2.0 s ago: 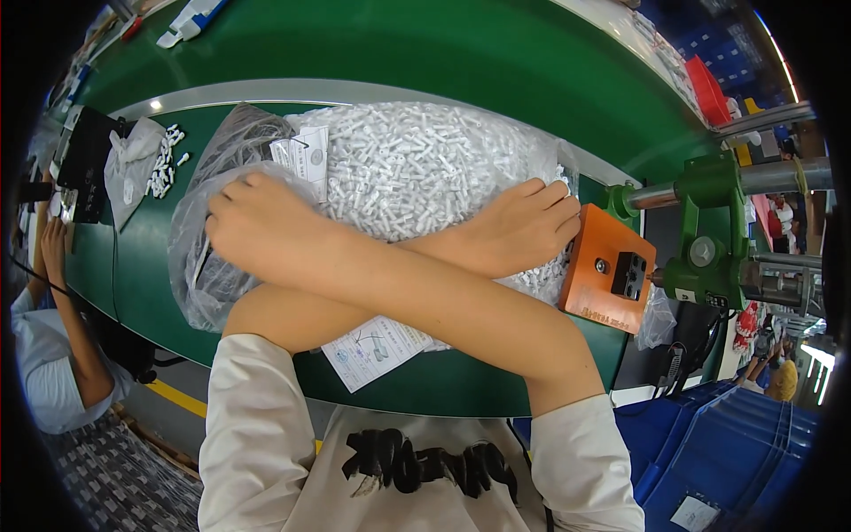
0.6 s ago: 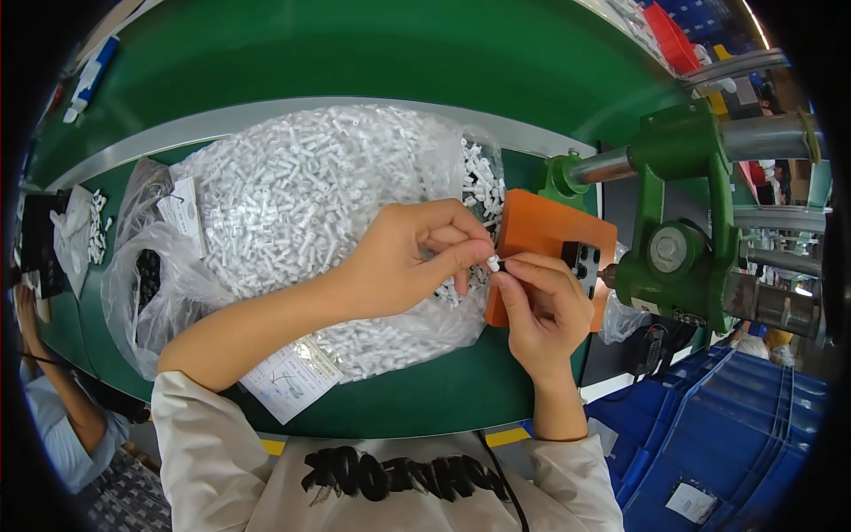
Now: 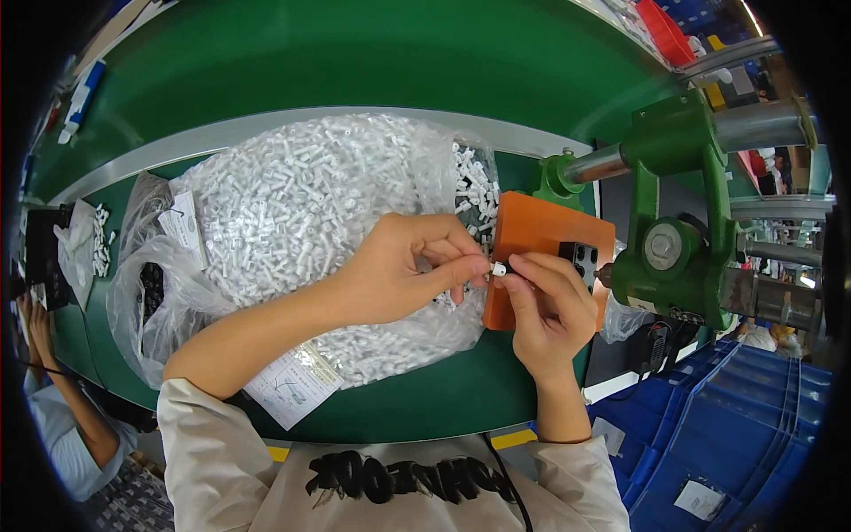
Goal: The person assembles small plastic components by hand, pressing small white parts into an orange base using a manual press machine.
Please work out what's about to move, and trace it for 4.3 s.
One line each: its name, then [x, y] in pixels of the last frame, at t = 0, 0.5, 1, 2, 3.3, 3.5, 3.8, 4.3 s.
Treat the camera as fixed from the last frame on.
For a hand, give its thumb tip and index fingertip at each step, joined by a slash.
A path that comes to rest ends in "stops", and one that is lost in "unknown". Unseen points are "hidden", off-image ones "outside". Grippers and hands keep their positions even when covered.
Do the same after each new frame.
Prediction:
small white plastic part: [499, 269] [493, 270] [485, 262] [486, 251] [485, 260] [485, 261] [486, 264] [471, 238]
tiny metal pin: hidden hidden hidden hidden hidden [637, 297] [605, 339] hidden
left hand: [477, 268]/[475, 269] [478, 270]/[474, 266] [479, 276]/[489, 257] [481, 268]/[489, 251] [482, 276]/[490, 258] [481, 277]/[489, 259] [480, 278]/[489, 261] [460, 247]/[471, 231]
right hand: [502, 276]/[513, 258] [499, 277]/[504, 262] [496, 278]/[501, 266] [623, 316]/[627, 309] [610, 302]/[611, 299] [633, 306]/[634, 303] [602, 336]/[609, 328] [476, 269]/[477, 248]

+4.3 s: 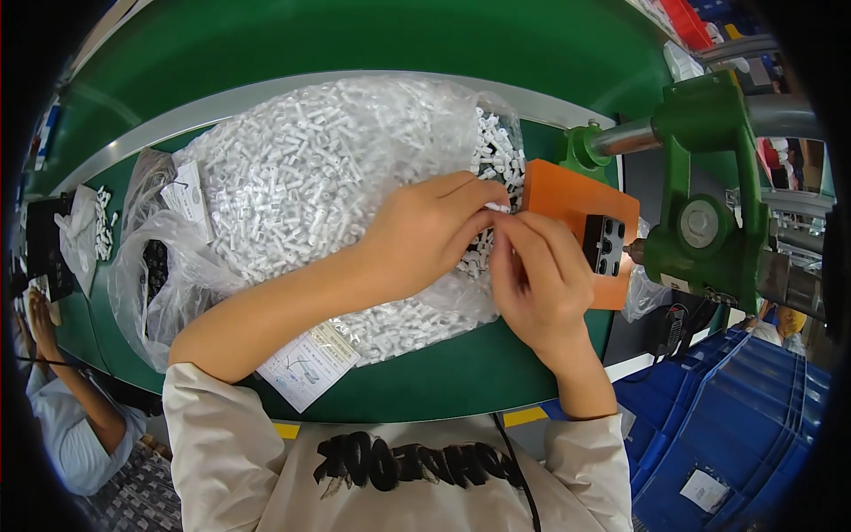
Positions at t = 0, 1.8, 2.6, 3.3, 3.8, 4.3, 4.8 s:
left hand: [485, 217]/[497, 200] [492, 232]/[501, 217] stops
right hand: [501, 240]/[504, 217] [515, 243]/[521, 226] [520, 240]/[514, 225] [516, 250]/[509, 234] stops

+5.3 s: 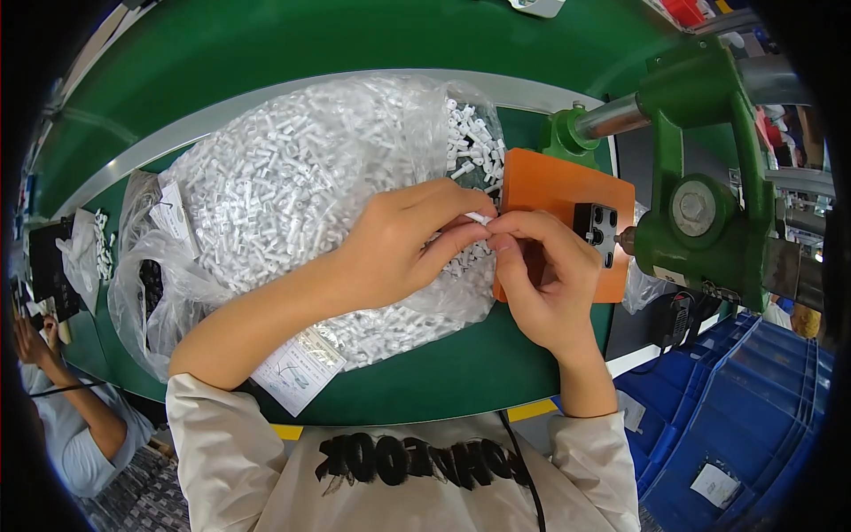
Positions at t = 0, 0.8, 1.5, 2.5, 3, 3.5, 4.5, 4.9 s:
small white plastic part: [479, 218] [476, 214] [486, 221] hidden hidden hidden [496, 237] [496, 240]
left hand: [474, 231]/[480, 214] [468, 229]/[477, 208] [465, 230]/[479, 207] [451, 242]/[478, 212] [459, 251]/[479, 222] [461, 255]/[480, 230] [465, 240]/[485, 220] [465, 245]/[483, 226]
right hand: [498, 240]/[494, 227] [507, 236]/[503, 216] [489, 235]/[496, 223] [490, 235]/[501, 231] [487, 244]/[506, 236] [493, 249]/[511, 239] stops

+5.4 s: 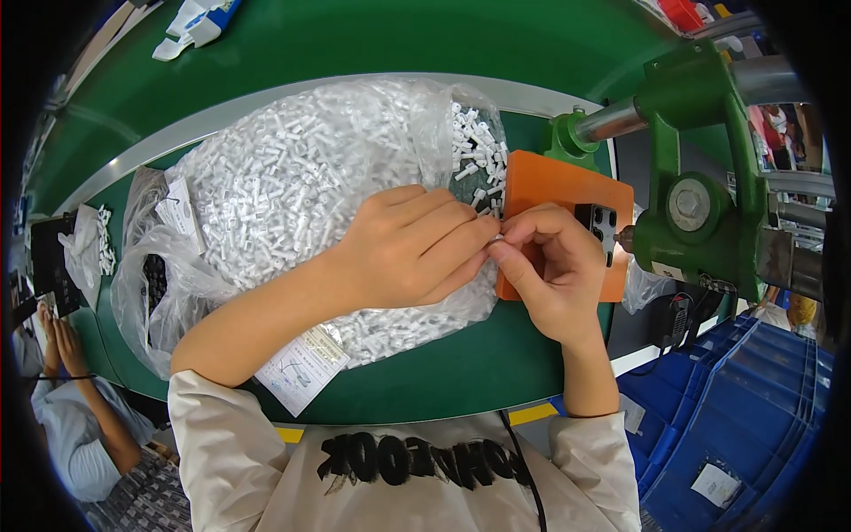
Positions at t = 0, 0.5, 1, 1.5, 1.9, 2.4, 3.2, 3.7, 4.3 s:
small white plastic part: [499, 237] [496, 236] [497, 234] [496, 234] [500, 230] [498, 227] [496, 224] stops
left hand: [471, 245]/[484, 226] [470, 246]/[485, 225] [471, 244]/[483, 224] [472, 244]/[483, 225] [469, 233]/[489, 217] [471, 233]/[487, 215] [472, 230]/[481, 213] [471, 224]/[483, 213] [469, 222]/[478, 209]
right hand: [490, 247]/[507, 238] [488, 247]/[506, 236] [491, 243]/[507, 234] [490, 243]/[506, 234] [492, 239]/[509, 232] [498, 236]/[513, 225] [498, 234]/[510, 216] stops

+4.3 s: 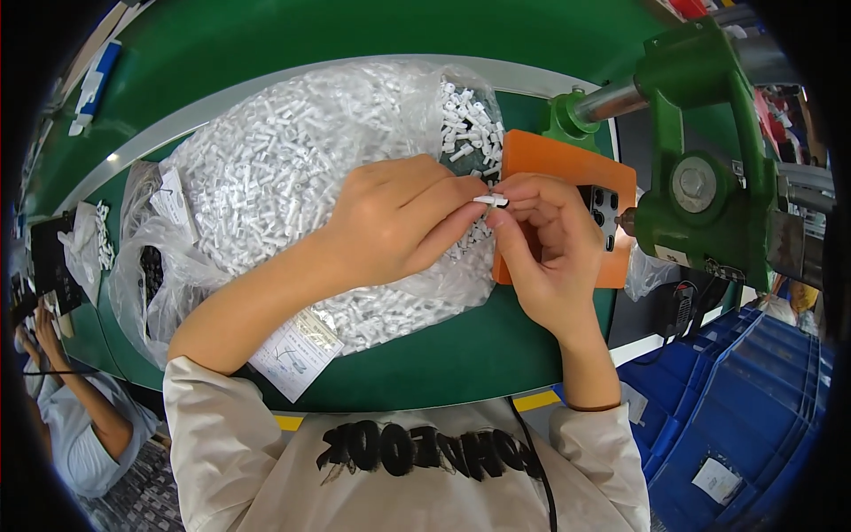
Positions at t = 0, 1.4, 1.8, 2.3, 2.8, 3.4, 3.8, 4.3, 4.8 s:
small white plastic part: [491, 201] [564, 219] [603, 211] [599, 219] [589, 220] stops
metal press lever with red knob: hidden [807, 243] [807, 243] [807, 243] [797, 231] [785, 218] [768, 378] [705, 347] [688, 340]
left hand: [463, 205]/[472, 191] [536, 203]/[544, 193] [562, 207]/[567, 194] [539, 202]/[558, 196] [514, 122]/[515, 104] [534, 99]/[527, 85] [552, 110]/[528, 95] [539, 151]/[516, 145] [539, 165]/[509, 162]
right hand: [491, 216]/[504, 192] [451, 346]/[443, 350] [421, 371]/[408, 372] [427, 360]/[410, 359] [478, 335]/[464, 344] unknown

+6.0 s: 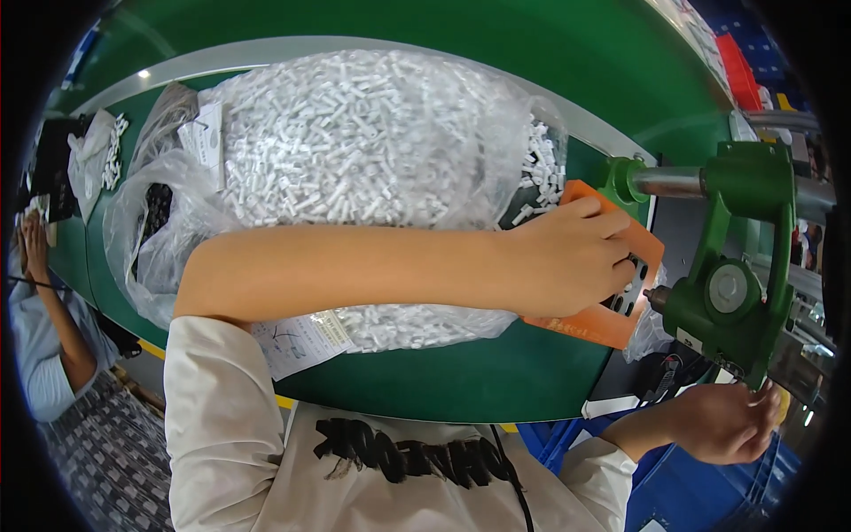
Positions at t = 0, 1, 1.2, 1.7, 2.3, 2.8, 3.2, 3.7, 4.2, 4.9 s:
left hand: [594, 288]/[606, 275] [105, 154]/[102, 152] [118, 152]/[113, 149] [284, 164]/[301, 137] [484, 225]/[483, 209] [500, 218]/[504, 200] [491, 227]/[478, 202] [488, 208]/[490, 190] [486, 209]/[487, 190] [491, 220]/[515, 206]
right hand: [750, 432]/[771, 420] [469, 376]/[457, 371] [470, 377]/[460, 372] [468, 376]/[457, 370] [480, 373]/[462, 363] [317, 337]/[277, 316] [183, 218]/[180, 213] [179, 226]/[176, 214] [203, 334]/[186, 310] [545, 265]/[559, 255]

